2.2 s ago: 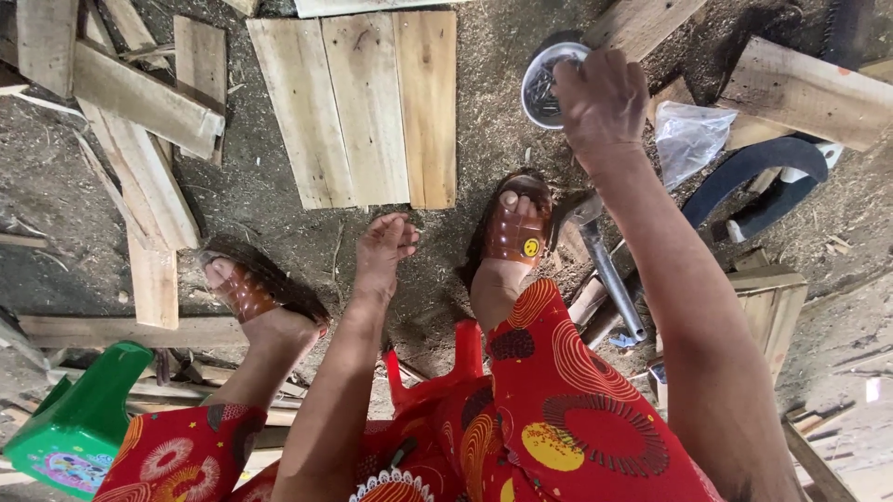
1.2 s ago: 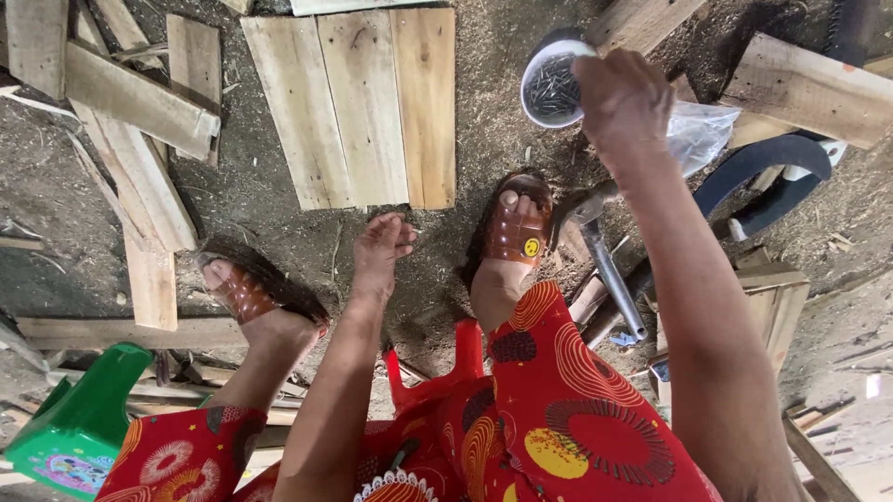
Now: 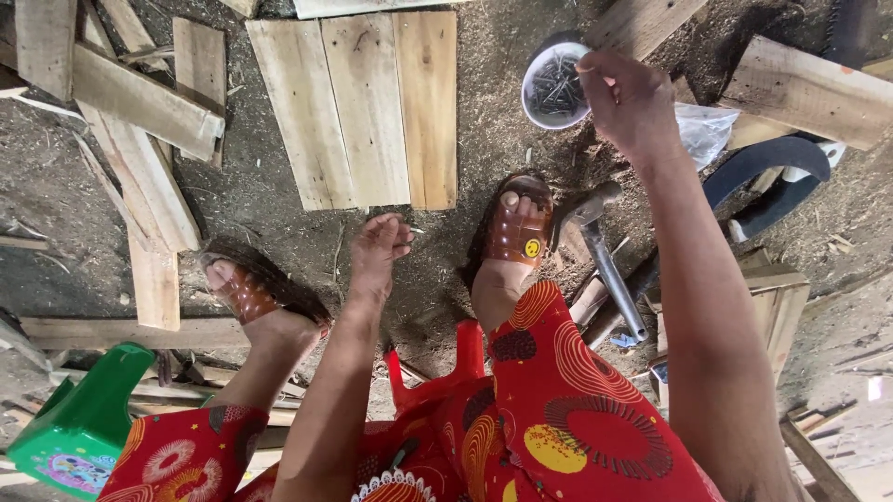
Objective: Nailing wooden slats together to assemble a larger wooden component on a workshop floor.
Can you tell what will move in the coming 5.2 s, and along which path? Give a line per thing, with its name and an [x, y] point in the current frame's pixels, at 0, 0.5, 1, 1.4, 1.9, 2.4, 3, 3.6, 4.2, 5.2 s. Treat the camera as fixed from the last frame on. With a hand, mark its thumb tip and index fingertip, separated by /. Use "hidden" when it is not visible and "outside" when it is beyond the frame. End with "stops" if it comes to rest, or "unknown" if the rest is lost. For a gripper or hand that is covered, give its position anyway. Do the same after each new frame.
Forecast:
metal claw hammer: [597, 250] [597, 250] [597, 250] [597, 250] [597, 250] [597, 250] [572, 236] [619, 247] [407, 258] [464, 197]
small metal nail: hidden hidden hidden hidden [566, 79] [485, 231] [393, 238] [368, 210] [371, 214] hidden
left hand: [396, 224]/[401, 217] [397, 225]/[401, 218] [400, 225]/[402, 219] [396, 224]/[399, 218] [395, 223]/[399, 217] [450, 233]/[451, 221] [414, 232]/[418, 230] [383, 194]/[387, 195] [380, 195]/[384, 197] [384, 211]/[387, 212]
right hand: [592, 68]/[577, 67] [569, 84]/[557, 74] [548, 93]/[556, 91] [560, 114]/[552, 87] [580, 71]/[578, 85] [487, 216]/[490, 218] [520, 238]/[516, 218] [614, 267]/[629, 250] [448, 258]/[428, 222] [474, 229]/[479, 187]

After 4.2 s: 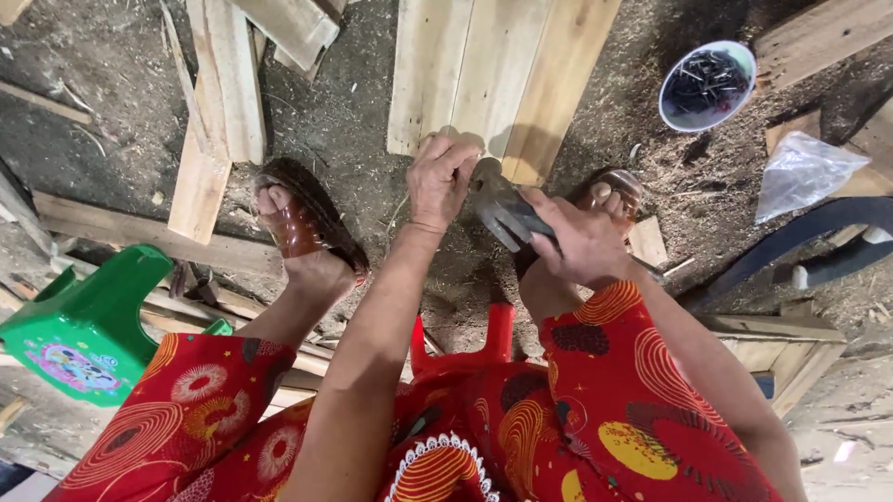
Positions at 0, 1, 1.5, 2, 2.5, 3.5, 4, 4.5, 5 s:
three-slat wooden panel: [495, 67] [495, 67] [495, 67] [494, 73] [495, 70] [449, 108] [441, 97] [440, 88] [439, 88]
metal claw hammer: [527, 223] [594, 175] [556, 194] [519, 219] [533, 205] [627, 157] [605, 147] [528, 117] [549, 117]
left hand: [475, 152]/[478, 155] [467, 171]/[466, 172] [470, 156]/[465, 169] [434, 138]/[396, 88] [434, 139]/[396, 89] [410, 196]/[407, 189] [483, 163]/[449, 127] [501, 155]/[479, 38] [499, 155]/[479, 39]
right hand: [534, 234]/[524, 193] [565, 212]/[580, 169] [538, 222]/[559, 178] [536, 222]/[528, 188] [548, 214]/[539, 177] [595, 191]/[604, 164] [574, 181]/[591, 123] [543, 158]/[548, 111] [559, 165]/[561, 136]

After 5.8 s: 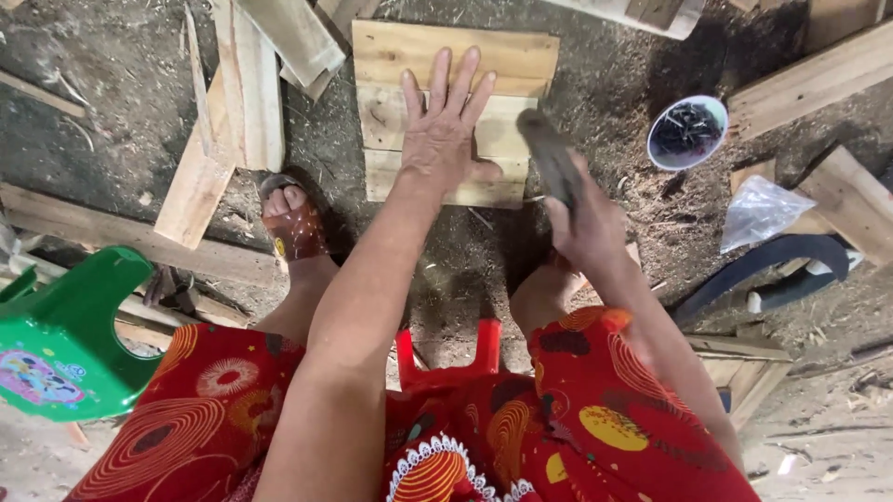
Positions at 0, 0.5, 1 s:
metal claw hammer: [554, 162] [584, 180] [648, 205]
left hand: [503, 175]/[494, 73] [503, 178]/[490, 74] [523, 138]/[497, 52]
right hand: [554, 197]/[561, 159] [584, 200]/[574, 181] [624, 240]/[617, 232]

